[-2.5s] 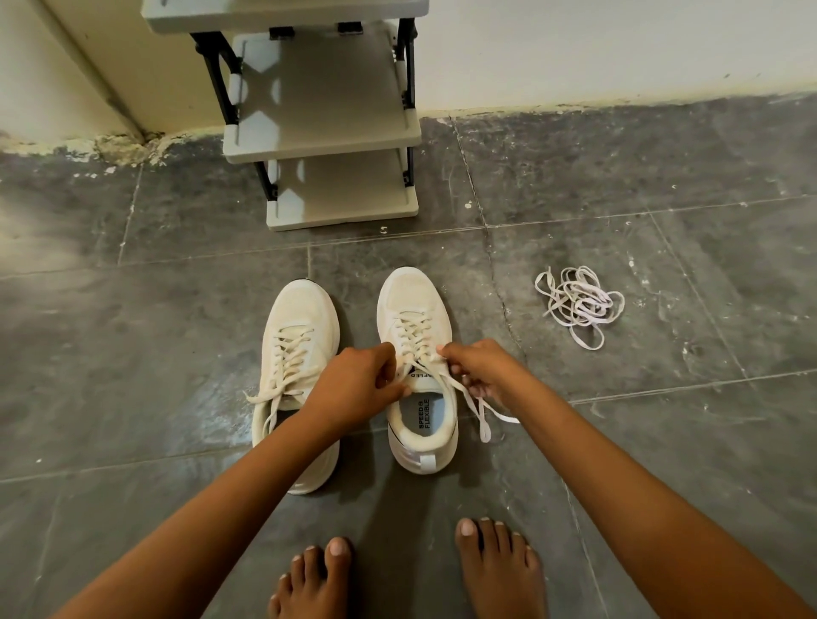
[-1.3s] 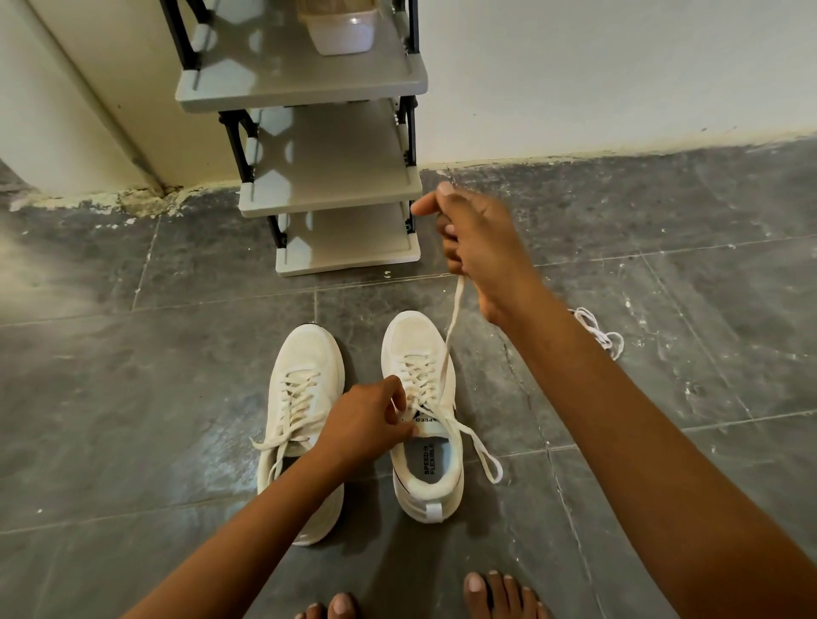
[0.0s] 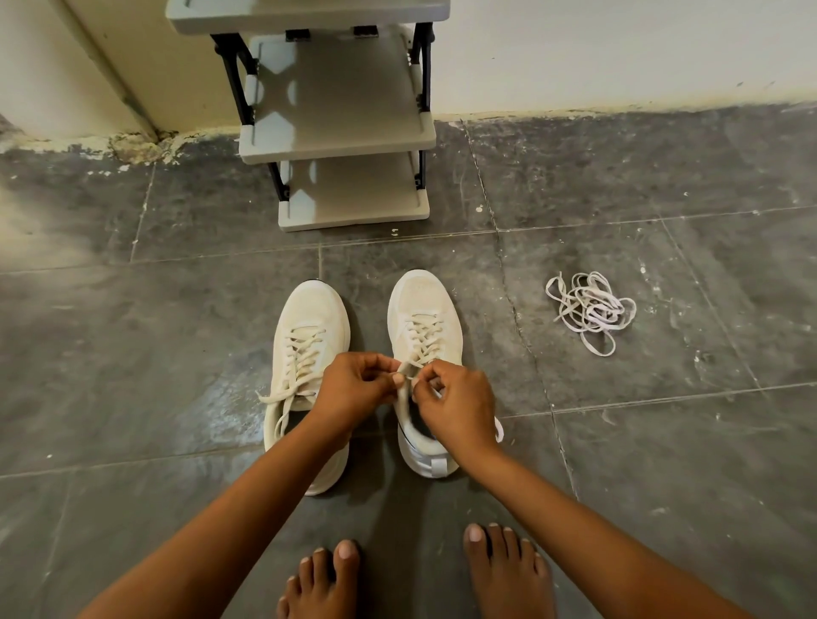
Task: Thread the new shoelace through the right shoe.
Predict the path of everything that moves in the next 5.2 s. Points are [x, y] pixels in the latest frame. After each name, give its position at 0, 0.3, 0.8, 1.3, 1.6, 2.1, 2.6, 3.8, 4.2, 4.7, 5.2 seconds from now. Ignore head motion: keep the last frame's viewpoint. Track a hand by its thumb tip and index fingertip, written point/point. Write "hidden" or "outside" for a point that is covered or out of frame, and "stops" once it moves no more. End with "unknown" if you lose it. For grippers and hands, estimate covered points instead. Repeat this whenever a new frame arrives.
white sneaker: [425, 364] [425, 365] [426, 365] [426, 364] [430, 372] [430, 372] [424, 369] [433, 380] stops
cream shoelace: [419, 366] [418, 367] [419, 368] [420, 365] [426, 364] [421, 364] [420, 364] [431, 373] [444, 372] [447, 380] [444, 380]
left hand: [399, 377]/[405, 371] [399, 378]/[408, 370] [402, 380]/[412, 367] [398, 375]/[408, 368] [402, 369]/[414, 367] [340, 281]/[353, 285] [398, 372]/[383, 386] [345, 299]/[356, 310] [428, 223]/[438, 217] [443, 230]/[450, 226] [443, 217]/[442, 211]
right hand: [416, 377]/[413, 386] [418, 376]/[414, 387] [418, 378]/[414, 387] [415, 379]/[409, 380] [440, 382]/[456, 337] [452, 381]/[444, 348] [441, 390]/[442, 356] [491, 329]/[479, 340] [493, 269]/[457, 253] [457, 242]/[464, 230] [453, 231]/[446, 225]

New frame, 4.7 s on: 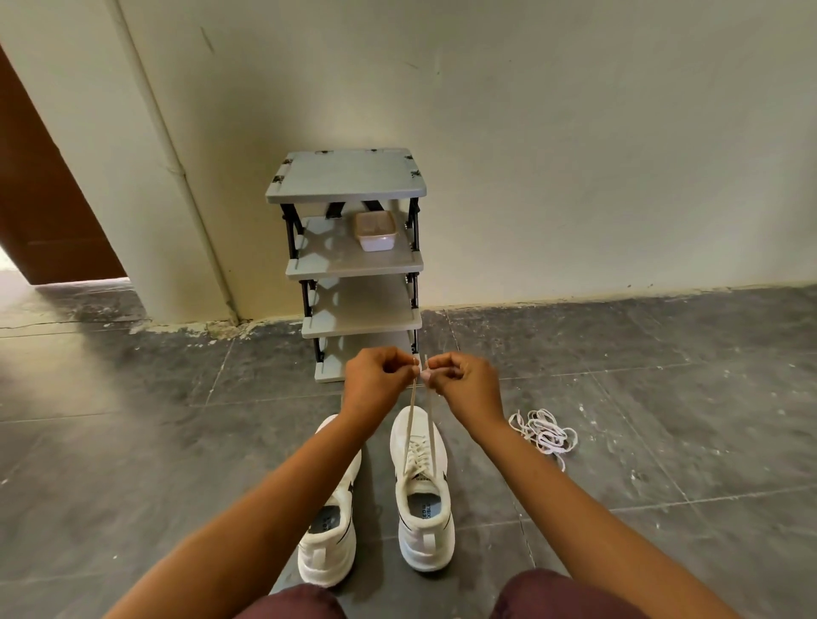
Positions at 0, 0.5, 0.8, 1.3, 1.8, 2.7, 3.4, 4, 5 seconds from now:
cream shoelace: [419, 447] [417, 446] [417, 446] [415, 447] [417, 446] [412, 452] [417, 450] [416, 456] [417, 470]
left hand: [413, 366]/[416, 364] [413, 360]/[414, 358] [416, 361]/[414, 359] [388, 373]/[402, 367] [409, 416]/[417, 412] [396, 412]/[388, 410] [428, 430]/[413, 419] [335, 450]/[344, 452] [387, 464]/[389, 468]
right hand: [421, 372]/[425, 367] [418, 367]/[415, 364] [417, 366]/[414, 364] [422, 380]/[410, 374] [416, 423]/[413, 419] [419, 431]/[419, 427] [432, 423]/[436, 425] [489, 421]/[491, 418] [447, 473]/[447, 472]

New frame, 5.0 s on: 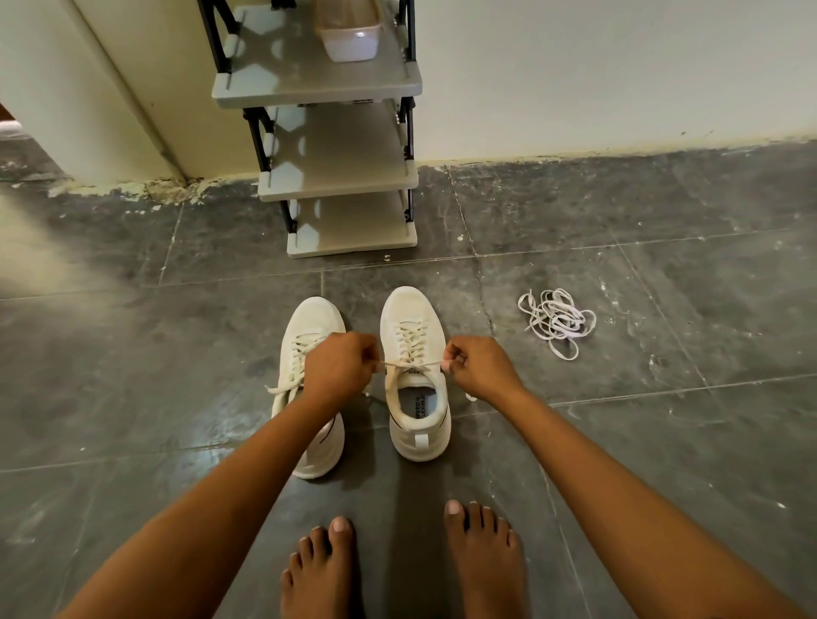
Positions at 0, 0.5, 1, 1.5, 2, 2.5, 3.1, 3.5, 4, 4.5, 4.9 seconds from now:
left hand: [376, 357]/[378, 362] [390, 368]/[385, 367] [368, 367]/[365, 372] [383, 365]/[383, 362] [378, 359]/[377, 367] [384, 324]/[394, 336] [394, 354]/[408, 338] [398, 352]/[408, 346] [392, 338]/[398, 341] [399, 338]/[394, 338] [408, 357]/[409, 352]
right hand: [447, 365]/[447, 364] [425, 377]/[432, 375] [442, 373]/[448, 374] [422, 370]/[425, 370] [432, 365]/[433, 373] [422, 337]/[407, 346] [411, 347]/[407, 341] [405, 343]/[408, 339] [399, 359]/[410, 357] [402, 350]/[411, 353] [407, 356]/[419, 354]

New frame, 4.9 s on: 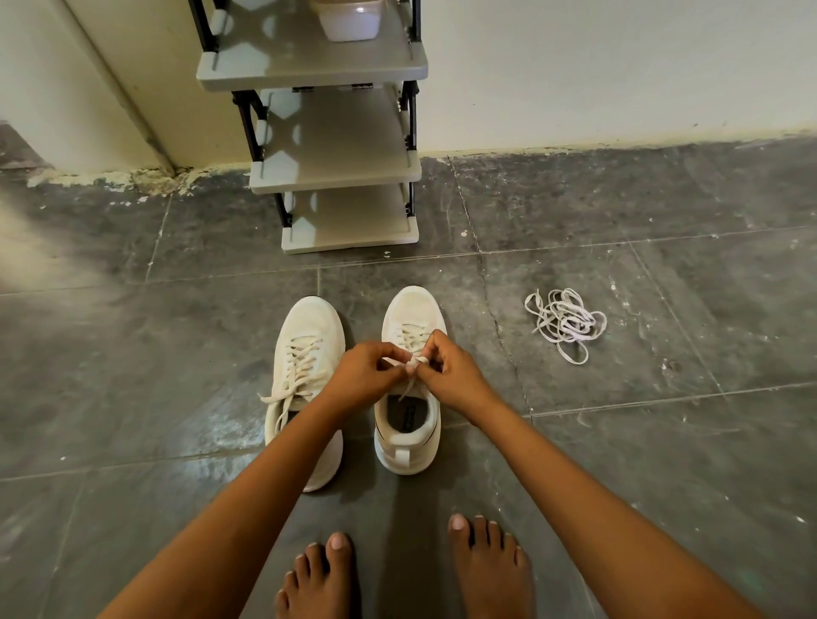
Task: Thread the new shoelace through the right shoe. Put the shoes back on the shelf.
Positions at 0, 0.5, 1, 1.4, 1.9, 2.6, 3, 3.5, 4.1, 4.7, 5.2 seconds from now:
white sneaker: [410, 382] [410, 382] [410, 382] [410, 382] [410, 382] [410, 382] [410, 382] [410, 382] [408, 384] [384, 383] [374, 289]
white sneaker: [305, 388] [305, 388] [305, 388] [305, 388] [305, 388] [305, 388] [305, 388] [305, 388] [307, 390] [315, 387] [228, 300]
cream shoelace: [412, 361] [408, 361] [412, 363] [409, 370] [409, 376] [409, 376] [409, 376] [407, 377] [402, 379] [380, 369] [357, 248]
left hand: [411, 364]/[412, 359] [398, 366]/[402, 373] [415, 368]/[417, 353] [382, 359]/[384, 364] [354, 364]/[358, 370] [353, 362]/[350, 368] [356, 358]/[353, 365] [359, 369]/[359, 370] [313, 472]/[307, 434] [322, 443]/[322, 428] [253, 389]/[254, 337]
right hand: [410, 362]/[423, 361] [414, 363]/[421, 359] [417, 362]/[427, 360] [437, 364]/[442, 369] [449, 370]/[455, 385] [454, 372]/[460, 386] [455, 371]/[457, 384] [449, 380]/[452, 390] [372, 449]/[381, 406] [369, 441]/[371, 423] [356, 396]/[341, 351]

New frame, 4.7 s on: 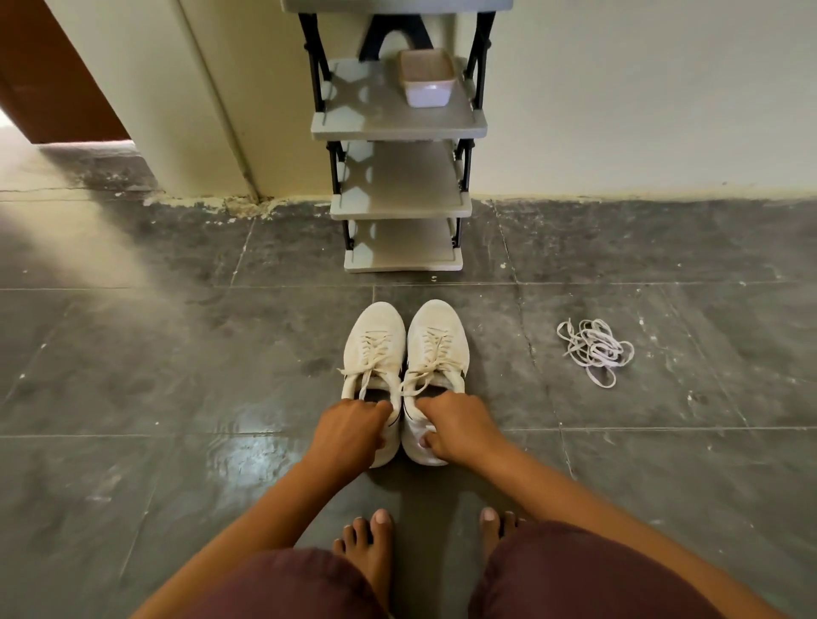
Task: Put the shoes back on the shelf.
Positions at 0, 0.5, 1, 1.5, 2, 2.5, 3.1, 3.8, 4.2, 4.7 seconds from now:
white sneaker: [434, 379] [457, 279] outside outside outside outside outside hidden hidden hidden
white sneaker: [371, 380] [353, 282] outside outside outside outside outside hidden hidden hidden
cream shoelace: [434, 364] [455, 248] outside outside outside outside hidden hidden hidden hidden
white plastic container: [426, 82] [426, 82] [426, 82] [426, 82] [426, 82] [426, 82] [425, 83] [470, 336] [475, 356] [465, 369]
translucent yellow lid: [425, 66] [425, 66] [425, 66] [425, 66] [425, 66] [425, 66] [425, 67] [468, 329] [472, 349] [464, 338]
left hand: [379, 423]/[379, 412] [375, 337]/[378, 303] outside outside outside [399, 53]/[399, 5] [418, 100]/[407, 83] [452, 366]/[447, 344] [503, 383]/[487, 345] [478, 346]/[470, 301]
right hand: [421, 423]/[422, 410] [444, 348]/[433, 319] outside outside outside [454, 39]/outside [446, 155]/[457, 119] [498, 324]/[458, 324] [501, 340]/[458, 343] [482, 341]/[453, 350]

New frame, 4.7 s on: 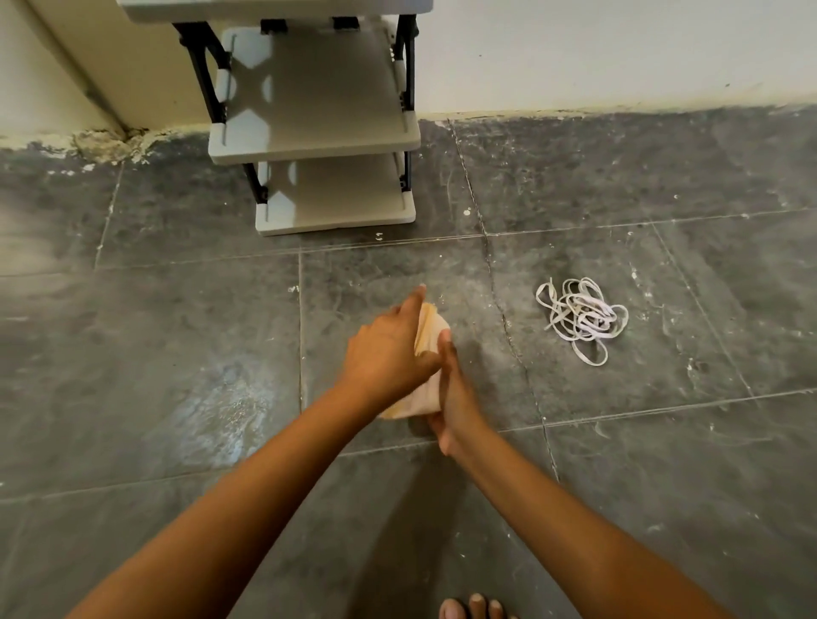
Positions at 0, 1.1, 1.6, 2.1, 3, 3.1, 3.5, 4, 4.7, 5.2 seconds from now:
bundle of white shoelaces: [582, 315] [582, 315] [582, 315] [581, 320] [424, 310] [422, 332] [407, 339] [413, 348] [429, 355] [437, 366]
white plastic container: [424, 370] [443, 371] [543, 378] [579, 402] [423, 352] [420, 350] [408, 348] [405, 353] [427, 354] [436, 364]
translucent yellow lid: [419, 334] [364, 372] [366, 398] [366, 398] [366, 398] [366, 398] [366, 398] [366, 398] [366, 398] [367, 349]
left hand: [438, 345]/[425, 280] [344, 335]/[346, 316] [561, 308]/[553, 281] [569, 312]/[572, 305] [415, 334]/[415, 326] [408, 346]/[403, 341] [393, 334]/[412, 310] [411, 370]/[423, 330] [370, 344]/[345, 335] [367, 375]/[345, 351]
right hand: [444, 334]/[407, 343] [483, 350]/[439, 358] [587, 365]/[542, 359] [623, 391]/[582, 384] [458, 329]/[413, 322] [454, 333]/[410, 324] [444, 328]/[402, 325] [439, 332]/[393, 329] [464, 336]/[422, 332] [475, 346]/[433, 342]

